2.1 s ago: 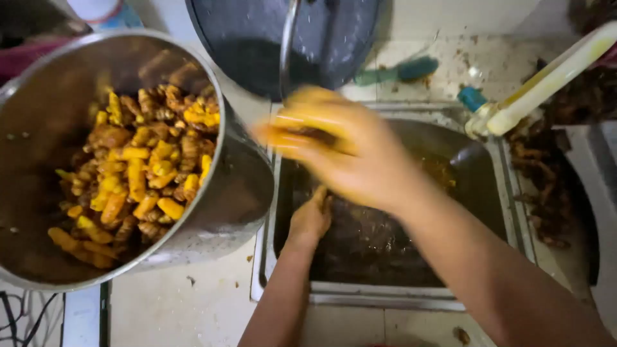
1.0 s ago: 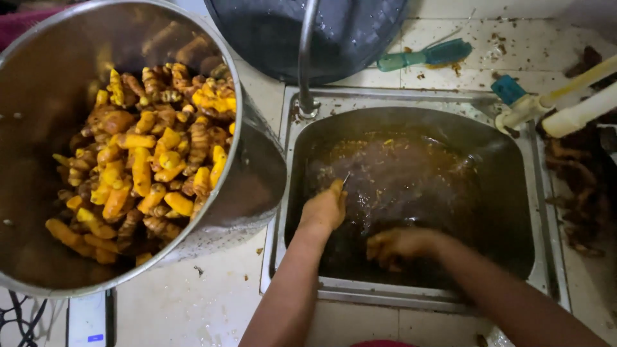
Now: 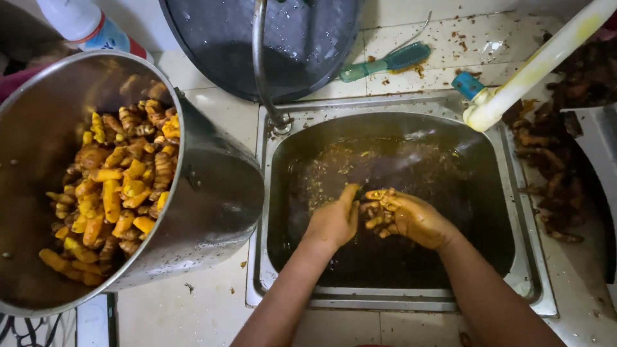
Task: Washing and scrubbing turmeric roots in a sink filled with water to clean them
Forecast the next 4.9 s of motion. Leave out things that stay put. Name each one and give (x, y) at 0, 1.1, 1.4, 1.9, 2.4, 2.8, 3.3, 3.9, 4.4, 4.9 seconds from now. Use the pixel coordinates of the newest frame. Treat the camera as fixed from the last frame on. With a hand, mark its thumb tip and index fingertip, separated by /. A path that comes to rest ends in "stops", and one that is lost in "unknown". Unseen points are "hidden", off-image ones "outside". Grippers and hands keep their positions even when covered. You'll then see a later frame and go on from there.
small metal knife: (360, 194) (292, 239) (294, 250) (295, 252) (296, 246) (297, 240) (292, 243) stops
knobby turmeric root cluster: (379, 212) (386, 214) (392, 219) (387, 225) (392, 228) (391, 223) (389, 228) stops
left hand: (357, 206)/(359, 191) (387, 226)/(371, 198) (389, 231)/(372, 212) (384, 241)/(369, 218) (387, 243)/(378, 230) (385, 242)/(377, 233) (390, 243)/(371, 215) (391, 248)/(373, 224) (389, 247)/(372, 225) (383, 254)/(367, 229)
right hand: (390, 200)/(370, 197) (391, 203)/(380, 193) (396, 208)/(390, 201) (396, 213)/(384, 204) (394, 215)/(383, 209) (395, 214)/(383, 206) (394, 219)/(383, 213) (396, 220)/(386, 213) (393, 221)/(383, 212) (392, 224)/(384, 211)

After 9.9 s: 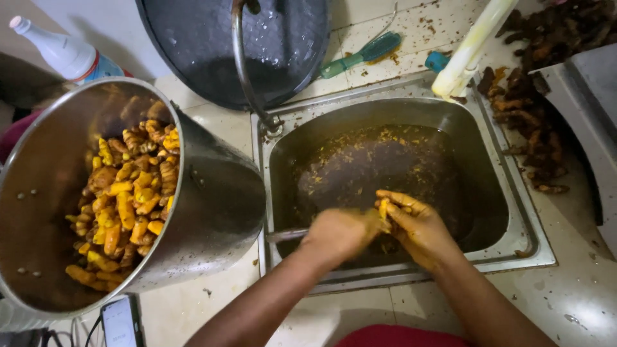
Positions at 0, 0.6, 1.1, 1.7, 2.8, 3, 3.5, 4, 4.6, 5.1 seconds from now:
small metal knife: (290, 234) (284, 240) (279, 245) (275, 244) (343, 214) (356, 208) (383, 214) (379, 216) (401, 225) (370, 217)
knobby turmeric root cluster: (384, 213) (392, 212) (386, 216) (392, 223) (392, 216) (390, 216) (405, 239) (524, 179) (427, 210) (398, 217)
left hand: (379, 234)/(368, 217) (379, 224)/(372, 224) (370, 223)/(356, 221) (377, 241)/(362, 235) (383, 224)/(377, 208) (372, 207)/(378, 213) (393, 221)/(378, 221) (397, 220)/(379, 227) (420, 240)/(410, 214) (386, 217)/(385, 209)
right hand: (385, 206)/(380, 193) (382, 218)/(380, 196) (383, 217)/(380, 199) (386, 227)/(377, 213) (398, 202)/(389, 196) (401, 204)/(389, 198) (396, 213)/(394, 226) (545, 164)/(533, 151) (461, 183)/(421, 169) (412, 214)/(400, 206)

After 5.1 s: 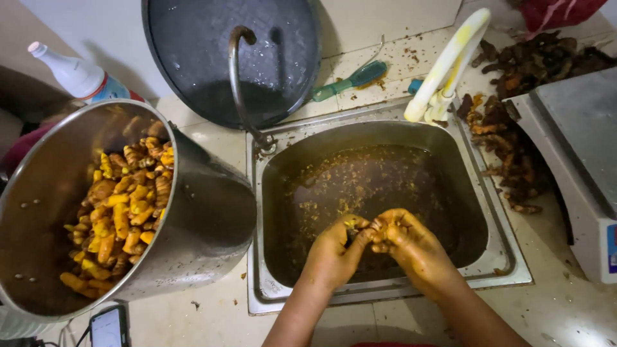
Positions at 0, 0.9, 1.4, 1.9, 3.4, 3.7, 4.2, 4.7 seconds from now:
small metal knife: (353, 231) (282, 258) (285, 259) (286, 254) (285, 255) (281, 266) stops
knobby turmeric root cluster: (380, 232) (380, 237) (382, 238) (384, 239) (381, 248) (379, 241) (375, 243) (376, 238)
left hand: (368, 232)/(368, 224) (380, 252)/(360, 235) (381, 249)/(361, 234) (379, 245)/(363, 242) (374, 253)/(362, 242) (371, 254)/(358, 244) (373, 255)/(357, 241) (367, 247)/(354, 246)
right hand: (392, 230)/(383, 221) (386, 228)/(377, 232) (387, 225)/(374, 224) (387, 227)/(375, 225) (382, 238)/(370, 237) (379, 233)/(371, 228) (378, 237)/(368, 231) (382, 229)/(373, 225)

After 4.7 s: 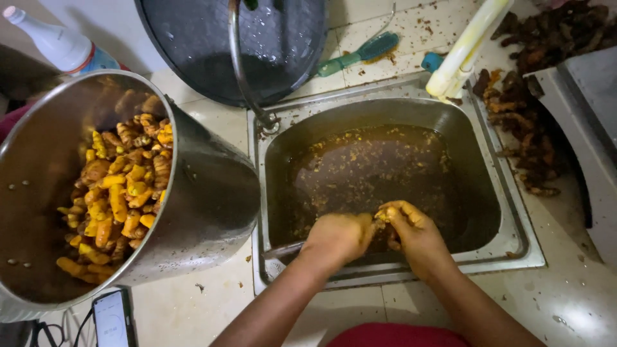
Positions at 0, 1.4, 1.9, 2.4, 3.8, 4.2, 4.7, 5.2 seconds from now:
small metal knife: (286, 250) (295, 244) (296, 242) (291, 242) (385, 217) (334, 291) (378, 215) (377, 216)
knobby turmeric root cluster: (384, 221) (399, 233) (396, 228) (393, 223) (404, 217) (399, 210) (394, 214) (391, 221)
left hand: (375, 230)/(360, 229) (394, 242)/(369, 223) (390, 237)/(377, 227) (380, 230)/(369, 226) (382, 219)/(390, 203) (367, 212)/(376, 204) (376, 219)/(384, 217) (369, 233)/(373, 218)
right hand: (390, 211)/(381, 208) (397, 219)/(387, 216) (395, 222)/(382, 211) (391, 213)/(383, 204) (404, 211)/(402, 205) (403, 210)/(400, 199) (398, 213)/(395, 203) (396, 212)/(381, 197)

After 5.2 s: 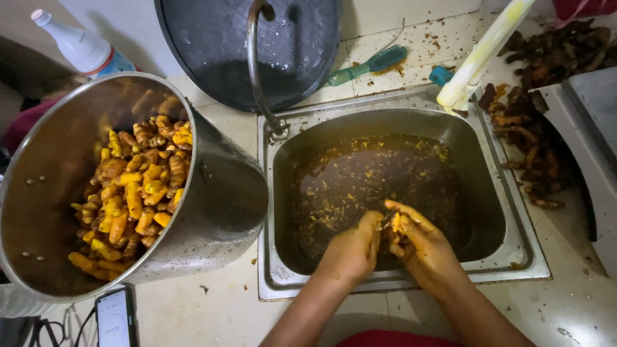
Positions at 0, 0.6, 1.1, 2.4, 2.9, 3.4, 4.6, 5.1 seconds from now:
small metal knife: (384, 222) (291, 234) (293, 229) (386, 227) (383, 225) stops
left hand: (376, 238)/(380, 224) (397, 250)/(369, 225) (390, 251)/(375, 231) (383, 235)/(385, 202) (387, 235)/(388, 226) (380, 228)/(389, 219) stops
right hand: (403, 219)/(388, 203) (400, 222)/(384, 220) (397, 220)/(382, 220) (403, 215)/(398, 208) (392, 230)/(391, 228) (395, 229)/(395, 227) (398, 226)/(397, 218) (395, 231)/(396, 226)

